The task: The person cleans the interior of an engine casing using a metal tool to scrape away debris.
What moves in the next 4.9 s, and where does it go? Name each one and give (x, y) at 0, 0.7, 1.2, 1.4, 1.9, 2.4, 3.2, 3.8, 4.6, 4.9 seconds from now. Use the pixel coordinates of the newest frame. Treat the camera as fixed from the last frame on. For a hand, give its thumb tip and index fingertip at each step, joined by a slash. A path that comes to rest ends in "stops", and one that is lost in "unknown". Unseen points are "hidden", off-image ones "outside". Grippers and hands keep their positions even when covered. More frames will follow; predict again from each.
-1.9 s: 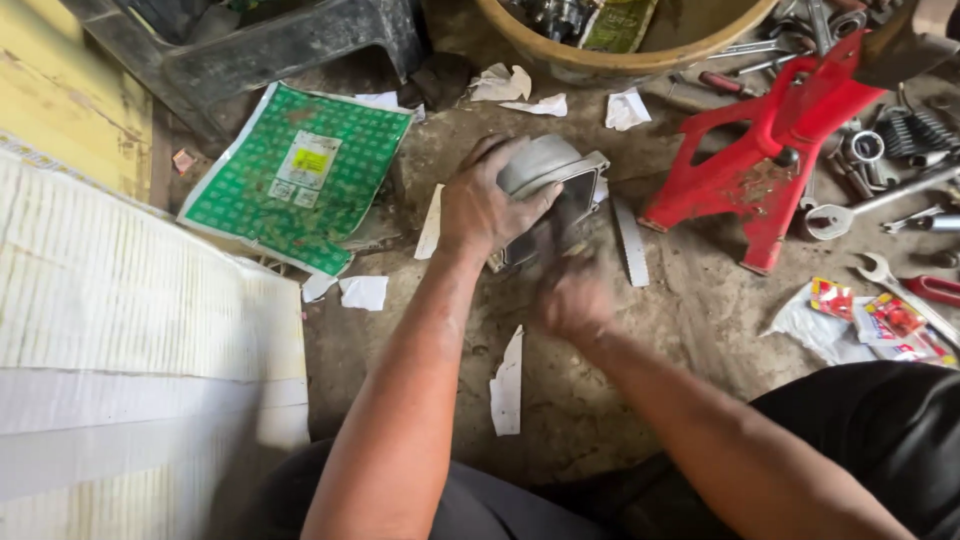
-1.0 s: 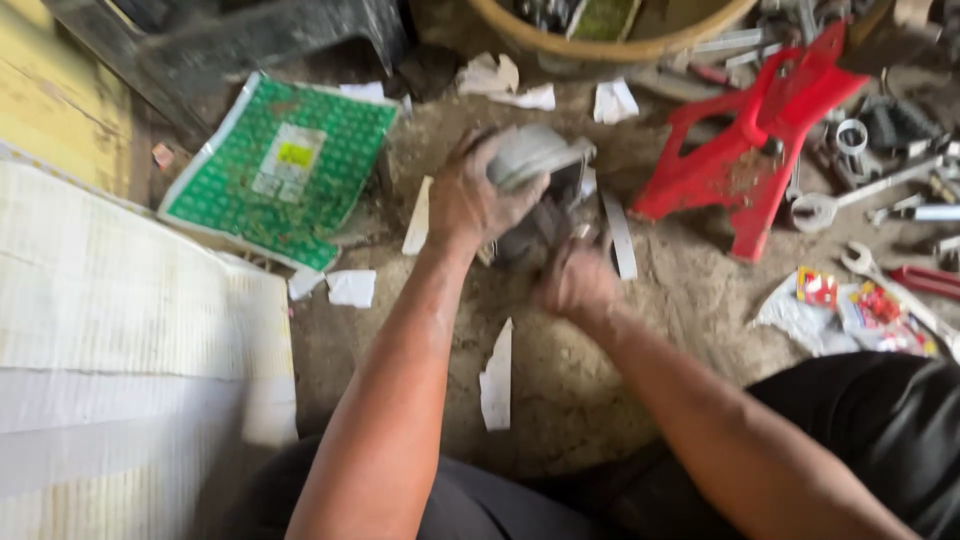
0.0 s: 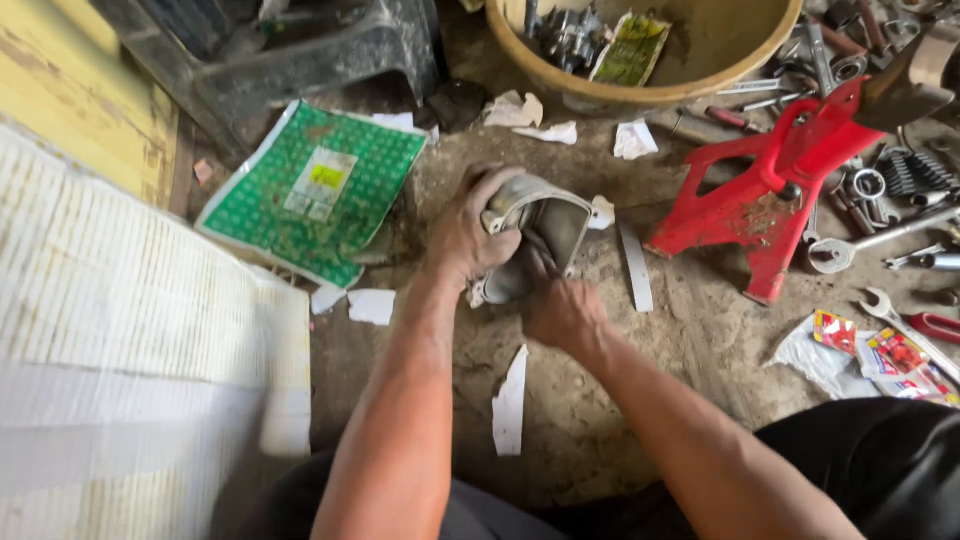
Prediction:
dark metal scraping tool: (537, 258) (561, 264) (544, 253) (560, 252) (515, 279) (557, 244) (513, 281) (511, 296) (564, 264) (573, 266)
left hand: (509, 230)/(516, 172) (515, 225)/(528, 166) (512, 223)/(522, 169) (505, 225)/(519, 171) (511, 224)/(524, 165) (514, 211)/(518, 159) (518, 218)/(522, 164) (513, 219)/(517, 161) (514, 207)/(512, 160) (518, 205)/(514, 157)
right hand: (536, 312)/(535, 244) (572, 332)/(566, 249) (527, 292)/(527, 245) (546, 305)/(547, 283) (530, 297)/(529, 262) (558, 284)/(550, 247) (511, 321)/(508, 279) (510, 318)/(511, 259) (558, 310)/(564, 295) (553, 300)/(563, 267)

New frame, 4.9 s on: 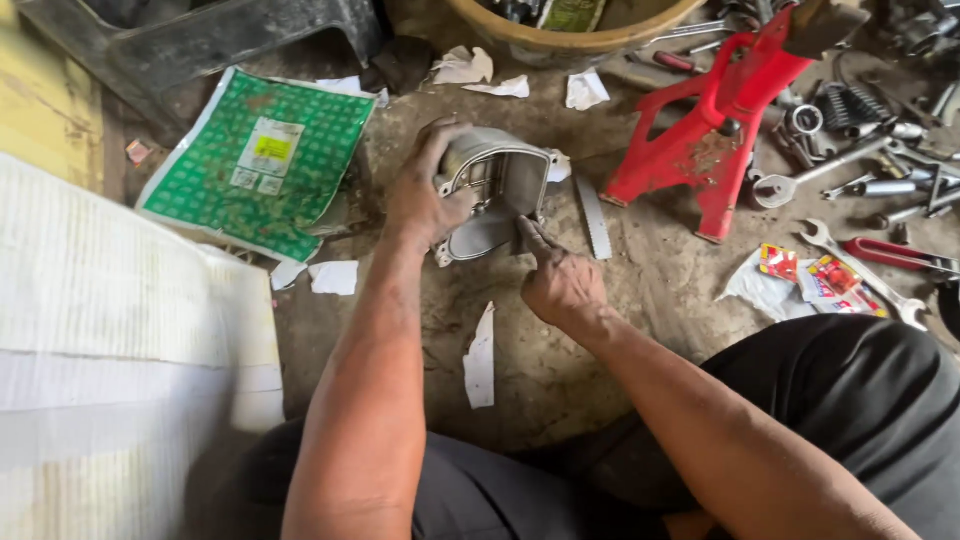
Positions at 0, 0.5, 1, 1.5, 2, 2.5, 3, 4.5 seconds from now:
dark metal scraping tool: (531, 235) (488, 239) (460, 252) (511, 235) (488, 257) (467, 262) (517, 236) (490, 238)
left hand: (471, 176)/(463, 127) (477, 181)/(478, 123) (468, 194)/(472, 136) (460, 190)/(462, 135) (470, 188)/(471, 129) (468, 199)/(474, 136) (465, 196)/(465, 137) (465, 189)/(465, 130)
right hand: (514, 271)/(521, 237) (470, 280)/(467, 239) (451, 287)/(462, 256) (515, 280)/(514, 263) (476, 293)/(472, 264) (450, 302)/(461, 244) (514, 276)/(518, 260) (511, 256)/(515, 243)

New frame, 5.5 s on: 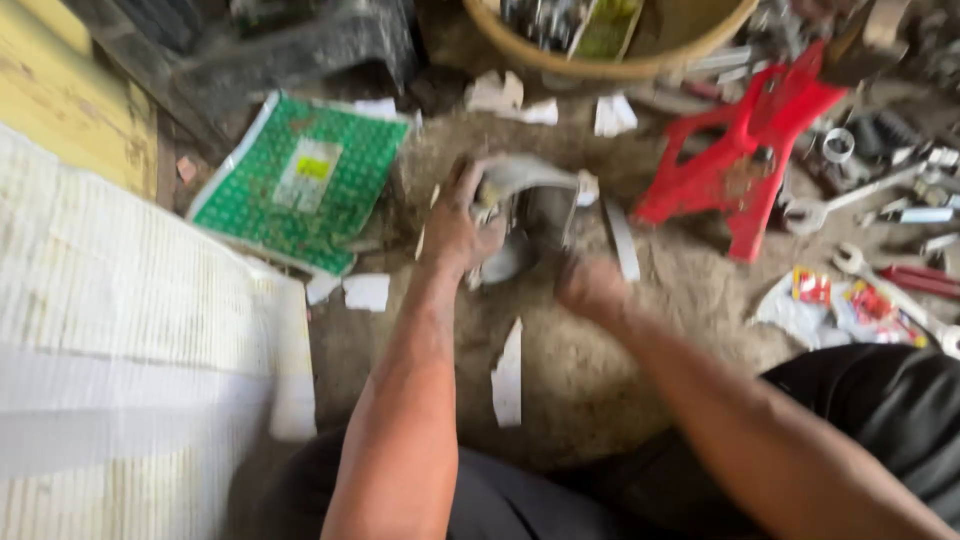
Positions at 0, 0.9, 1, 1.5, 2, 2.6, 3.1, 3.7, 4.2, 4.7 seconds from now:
gray metal engine casing: (528, 210) (527, 215) (545, 207) (519, 218) (536, 215) (557, 210) (553, 207) (558, 196) (559, 203) (553, 210)
dark metal scraping tool: (552, 252) (515, 272) (510, 256) (508, 267) (510, 264) (515, 275) (556, 242) (553, 244) (560, 245) (540, 272)
left hand: (496, 208)/(496, 157) (496, 206)/(520, 150) (515, 201)/(543, 151) (486, 197)/(509, 153) (546, 221)/(543, 141) (546, 235)/(555, 183) (543, 229)/(560, 178) (545, 216)/(561, 168) (547, 218)/(560, 172) (547, 229)/(558, 176)
right hand: (564, 293)/(563, 268) (543, 309)/(521, 265) (533, 298)/(516, 265) (550, 322)/(510, 255) (522, 285)/(519, 277) (534, 321)/(520, 264) (526, 300)/(541, 242) (562, 289)/(563, 297) (560, 265)/(569, 268) (532, 293)/(531, 260)

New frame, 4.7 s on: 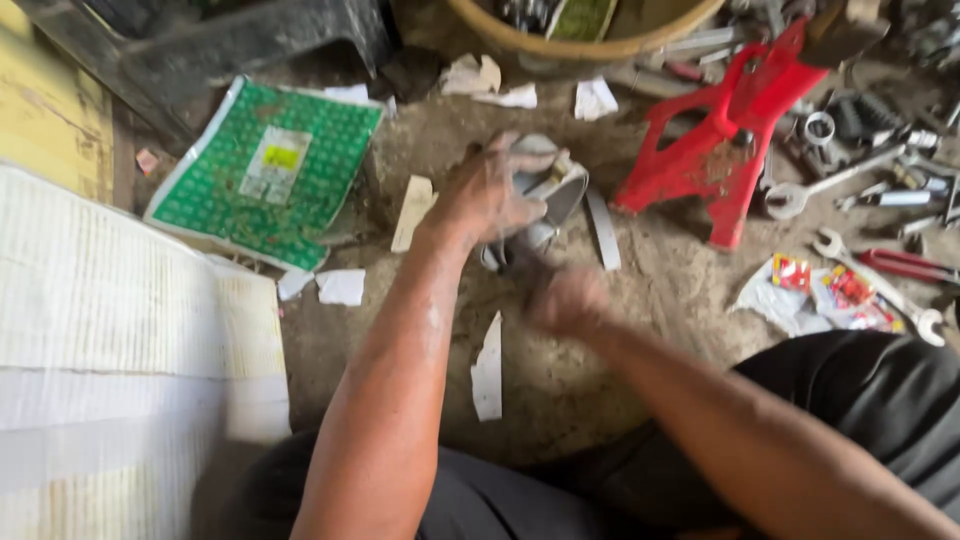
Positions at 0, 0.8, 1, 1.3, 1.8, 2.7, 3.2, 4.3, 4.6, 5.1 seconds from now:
dark metal scraping tool: (528, 260) (550, 225) (557, 247) (501, 252) (550, 226) (501, 260) (546, 233) (519, 263) (513, 263) (552, 212)
left hand: (537, 215)/(550, 159) (536, 211)/(552, 163) (541, 217)/(557, 161) (532, 211)/(550, 153) (540, 210)/(549, 157) (532, 211)/(542, 155) (540, 209)/(546, 161) (534, 215)/(537, 162) (538, 212)/(549, 164) (538, 194)/(555, 145)
right hand: (520, 281)/(519, 247) (533, 264)/(529, 221) (530, 271)/(527, 233) (502, 292)/(493, 243) (552, 270)/(549, 248) (516, 313)/(502, 257) (548, 259)/(531, 225) (542, 312)/(517, 258) (531, 301)/(521, 261) (529, 289)/(525, 269)

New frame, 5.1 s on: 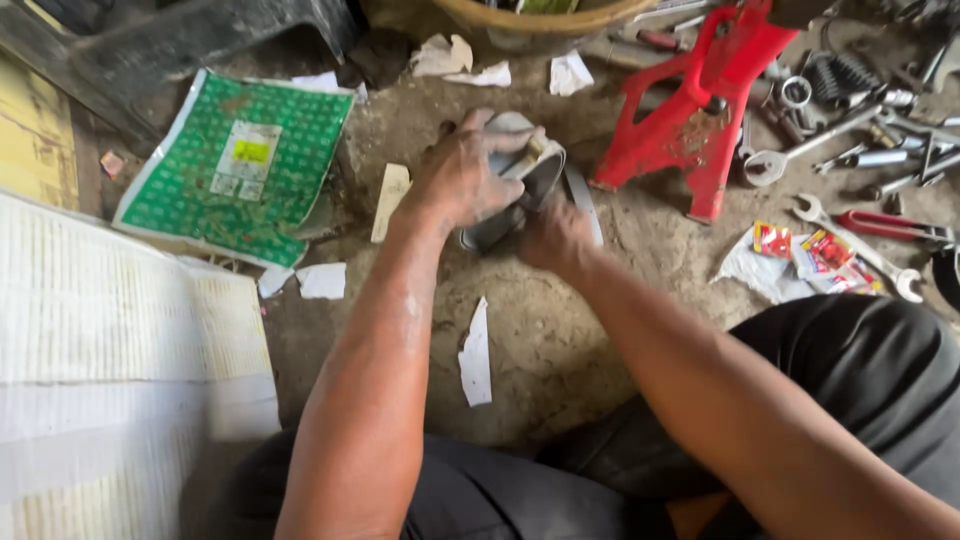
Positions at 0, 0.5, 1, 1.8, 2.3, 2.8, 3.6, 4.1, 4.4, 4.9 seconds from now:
dark metal scraping tool: (533, 207) (496, 262) (507, 240) (497, 258) (494, 242) (522, 234) (540, 226) (542, 195) (555, 215) (547, 193)
right hand: (513, 284)/(508, 265) (505, 291)/(510, 278) (507, 250)/(518, 239) (493, 289)/(481, 263) (490, 266)/(511, 254) (538, 271)/(547, 270) (545, 239)/(543, 216) (540, 227)/(541, 200) (575, 259)/(578, 234) (528, 219)/(535, 198)

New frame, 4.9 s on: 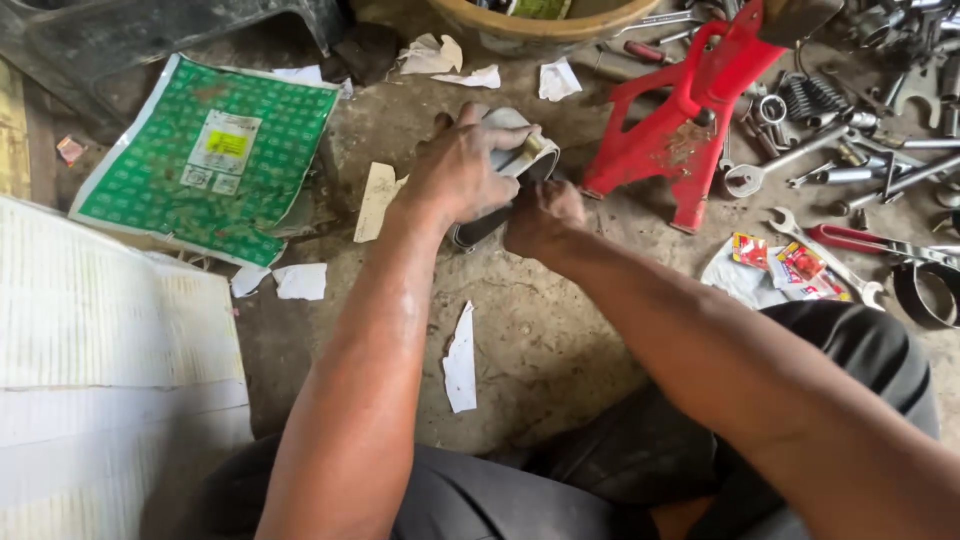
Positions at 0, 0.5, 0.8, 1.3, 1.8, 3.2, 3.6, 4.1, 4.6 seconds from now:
gray metal engine casing: (516, 168) (513, 163) (513, 169) (513, 171) (515, 170) (471, 180) (476, 171) (469, 166) (471, 165)
dark metal scraping tool: (533, 187) (475, 238) (493, 255) (510, 228) (512, 227) (549, 190) (464, 220) (469, 188) (453, 215)
left hand: (510, 182)/(521, 138) (501, 184)/(516, 131) (511, 184)/(519, 131) (509, 186)/(519, 132) (512, 188)/(519, 135) (461, 154)/(444, 139) (466, 156)/(459, 137) (458, 144)/(443, 141) (460, 137)/(445, 118)
right hand: (514, 213)/(519, 192) (477, 261)/(476, 241) (494, 284)/(495, 263) (510, 276)/(517, 257) (517, 285)/(525, 271) (541, 198)/(535, 189) (476, 260)/(472, 240) (477, 218)/(468, 181) (469, 234)/(484, 239)

